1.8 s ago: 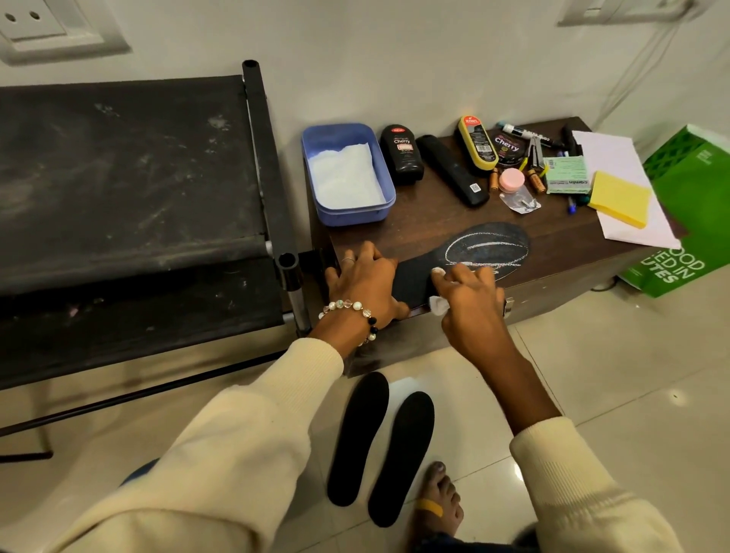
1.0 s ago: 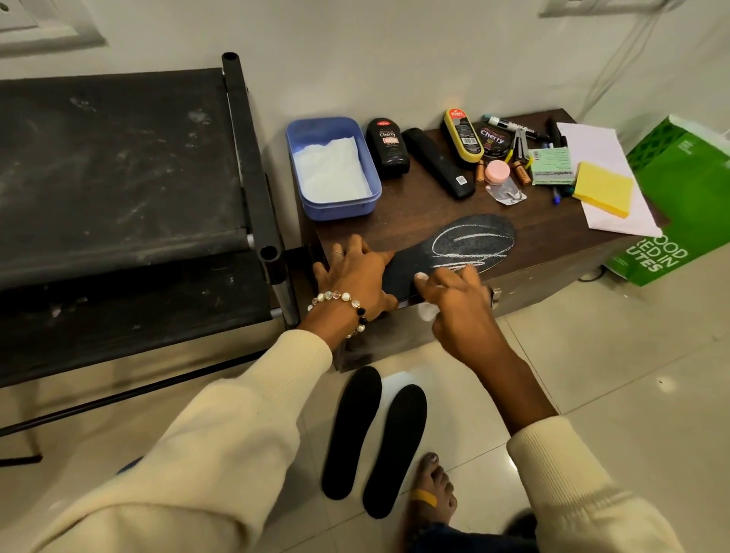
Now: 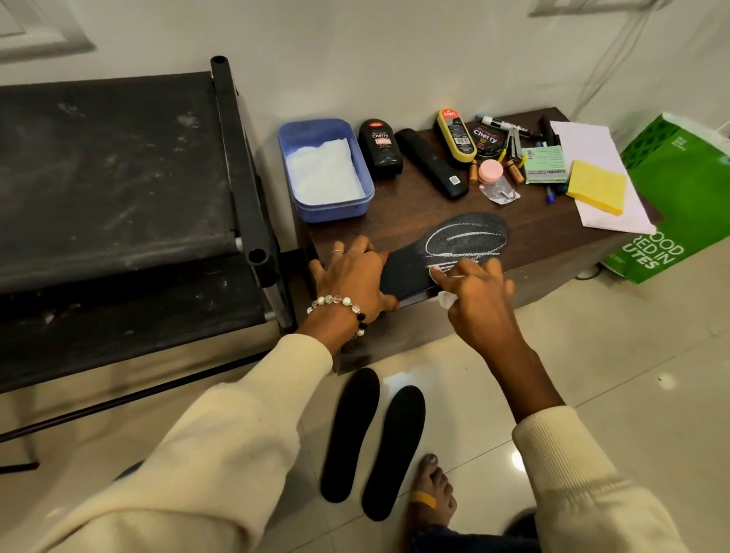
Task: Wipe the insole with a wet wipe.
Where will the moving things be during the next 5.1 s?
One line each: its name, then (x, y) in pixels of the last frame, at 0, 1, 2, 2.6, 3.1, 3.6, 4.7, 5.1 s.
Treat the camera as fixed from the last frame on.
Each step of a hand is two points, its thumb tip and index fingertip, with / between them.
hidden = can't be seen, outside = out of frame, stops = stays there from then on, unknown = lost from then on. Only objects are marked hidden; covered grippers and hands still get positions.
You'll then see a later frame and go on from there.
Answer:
white wet wipe: (446, 295) (423, 287) (401, 276) (414, 277) (418, 306) (457, 302) (439, 295) (425, 295)
right hand: (450, 287)/(434, 261) (430, 280)/(412, 251) (401, 271)/(392, 243) (418, 272)/(411, 246) (421, 299)/(396, 269) (467, 298)/(445, 265) (448, 294)/(433, 267) (433, 292)/(418, 265)

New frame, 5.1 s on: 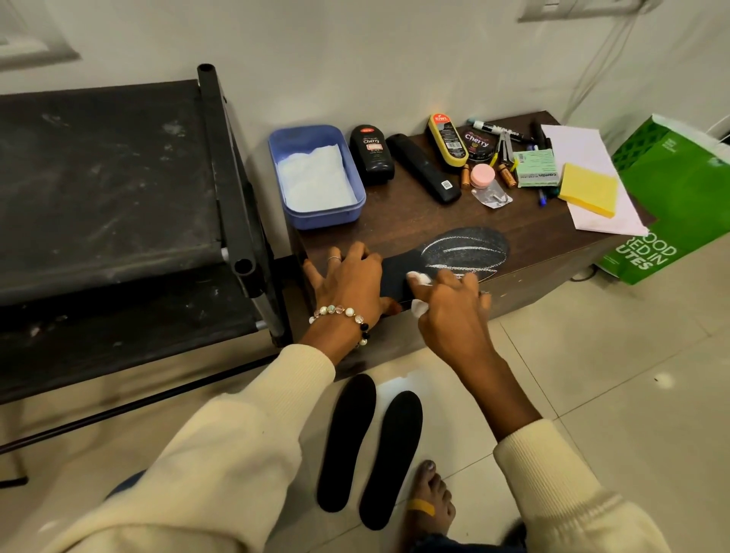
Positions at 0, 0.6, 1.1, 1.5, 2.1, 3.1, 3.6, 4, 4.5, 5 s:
white wet wipe: (419, 301) (438, 283) (413, 279) (409, 274) (438, 282) (437, 310) (450, 306) (437, 305) (447, 293) (430, 288)
right hand: (426, 298)/(411, 271) (448, 280)/(434, 248) (421, 276)/(408, 245) (417, 272)/(403, 241) (447, 280)/(436, 246) (447, 306)/(421, 269) (460, 305)/(443, 273) (445, 307)/(435, 277) (457, 292)/(443, 255) (437, 288)/(427, 258)

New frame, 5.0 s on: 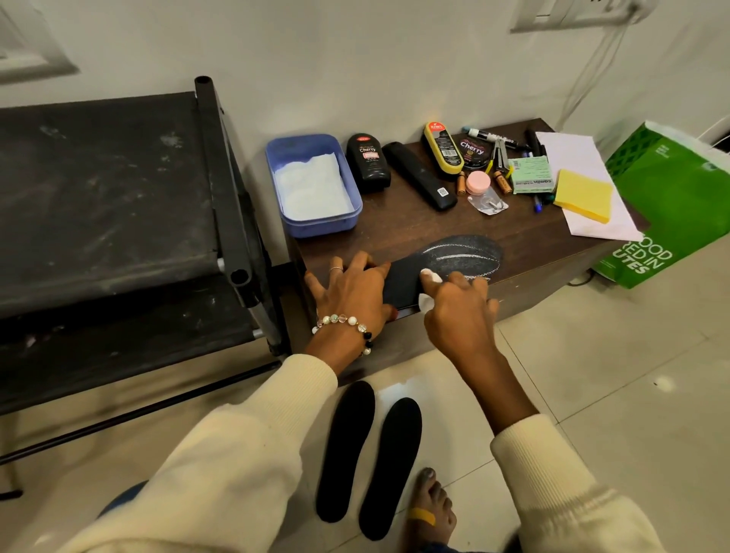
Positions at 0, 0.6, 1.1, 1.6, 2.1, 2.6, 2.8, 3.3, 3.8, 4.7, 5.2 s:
white wet wipe: (427, 295) (455, 275) (419, 276) (399, 290) (391, 298) (426, 285) (392, 307) (439, 312) (455, 316) (438, 311) (427, 307)
left hand: (398, 305)/(389, 260) (399, 306)/(391, 260) (396, 304)/(389, 261) (397, 303)/(380, 253) (393, 304)/(377, 248) (395, 307)/(368, 228) (383, 302)/(366, 226) (394, 308)/(375, 250) (401, 307)/(389, 266) stops
right hand: (434, 295)/(424, 266) (446, 257)/(449, 252) (429, 285)/(419, 278) (407, 286)/(393, 258) (386, 280)/(385, 272) (419, 265)/(425, 262) (389, 292)/(377, 271) (439, 294)/(434, 279) (467, 314)/(447, 276) (442, 306)/(433, 282) (439, 297)/(426, 268)

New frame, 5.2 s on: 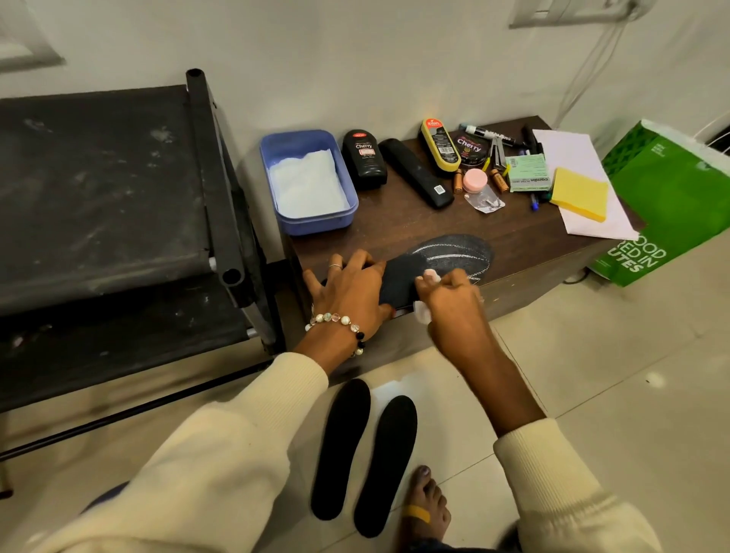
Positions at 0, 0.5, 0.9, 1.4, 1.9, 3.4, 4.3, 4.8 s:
white wet wipe: (423, 306) (410, 295) (409, 291) (407, 286) (400, 298) (424, 285) (438, 276) (418, 267)
right hand: (435, 296)/(422, 266) (425, 289)/(408, 262) unknown

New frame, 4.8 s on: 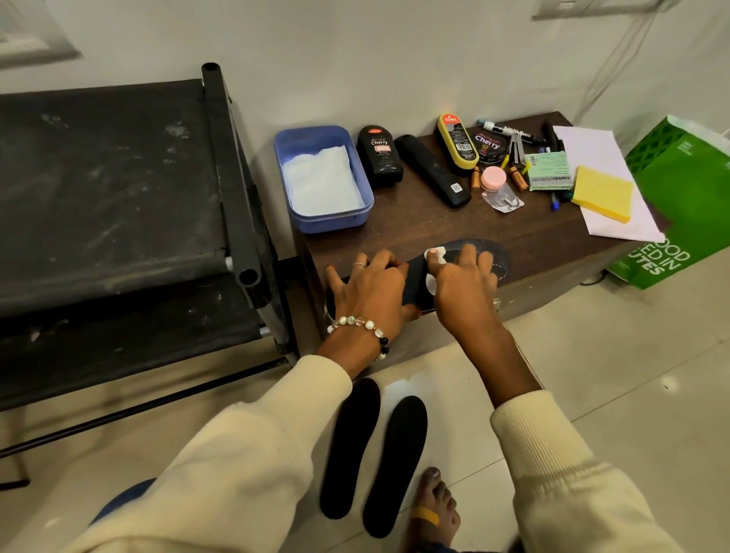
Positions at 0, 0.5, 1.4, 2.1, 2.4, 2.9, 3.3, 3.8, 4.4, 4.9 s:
white wet wipe: (433, 268) (455, 265) (458, 287) (479, 301) (498, 291) (491, 290) (499, 285) (484, 277) (458, 278) (478, 263)
right hand: (443, 276)/(437, 242) (464, 264)/(456, 230) (467, 298)/(462, 257) (487, 310)/(485, 272) (509, 297)/(506, 265) (500, 295)/(505, 264) (504, 295)/(516, 264) (487, 282)/(496, 255) (469, 277)/(471, 246) (477, 272)/(486, 241)

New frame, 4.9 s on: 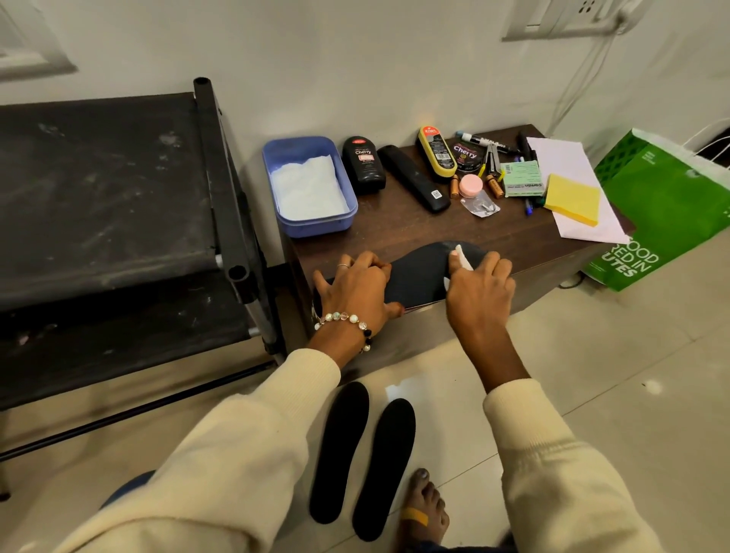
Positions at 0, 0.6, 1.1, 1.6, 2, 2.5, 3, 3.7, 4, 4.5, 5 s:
black insole with chalk marks: (404, 280) (406, 278) (404, 279) (406, 278) (406, 278) (405, 280) (401, 279) (400, 293) (403, 313) outside outside
white wet wipe: (457, 263) (462, 258) (467, 260) (467, 250) (474, 243) (445, 246) (398, 273) (443, 311) (455, 393) outside outside
left hand: (403, 303)/(391, 268) (404, 304)/(392, 268) (404, 305)/(392, 268) (403, 303)/(392, 270) (401, 304)/(390, 269) (404, 302)/(387, 257) (404, 306)/(362, 223) (398, 330)/(376, 246) (415, 372)/(364, 283) outside outside
right hand: (456, 272)/(464, 242) (471, 269)/(469, 243) (477, 271)/(473, 253) (480, 255)/(475, 238) (486, 254)/(490, 243) (462, 246)/(455, 234) (400, 278)/(390, 252) (431, 301)/(425, 294) (458, 340)/(437, 350) outside outside

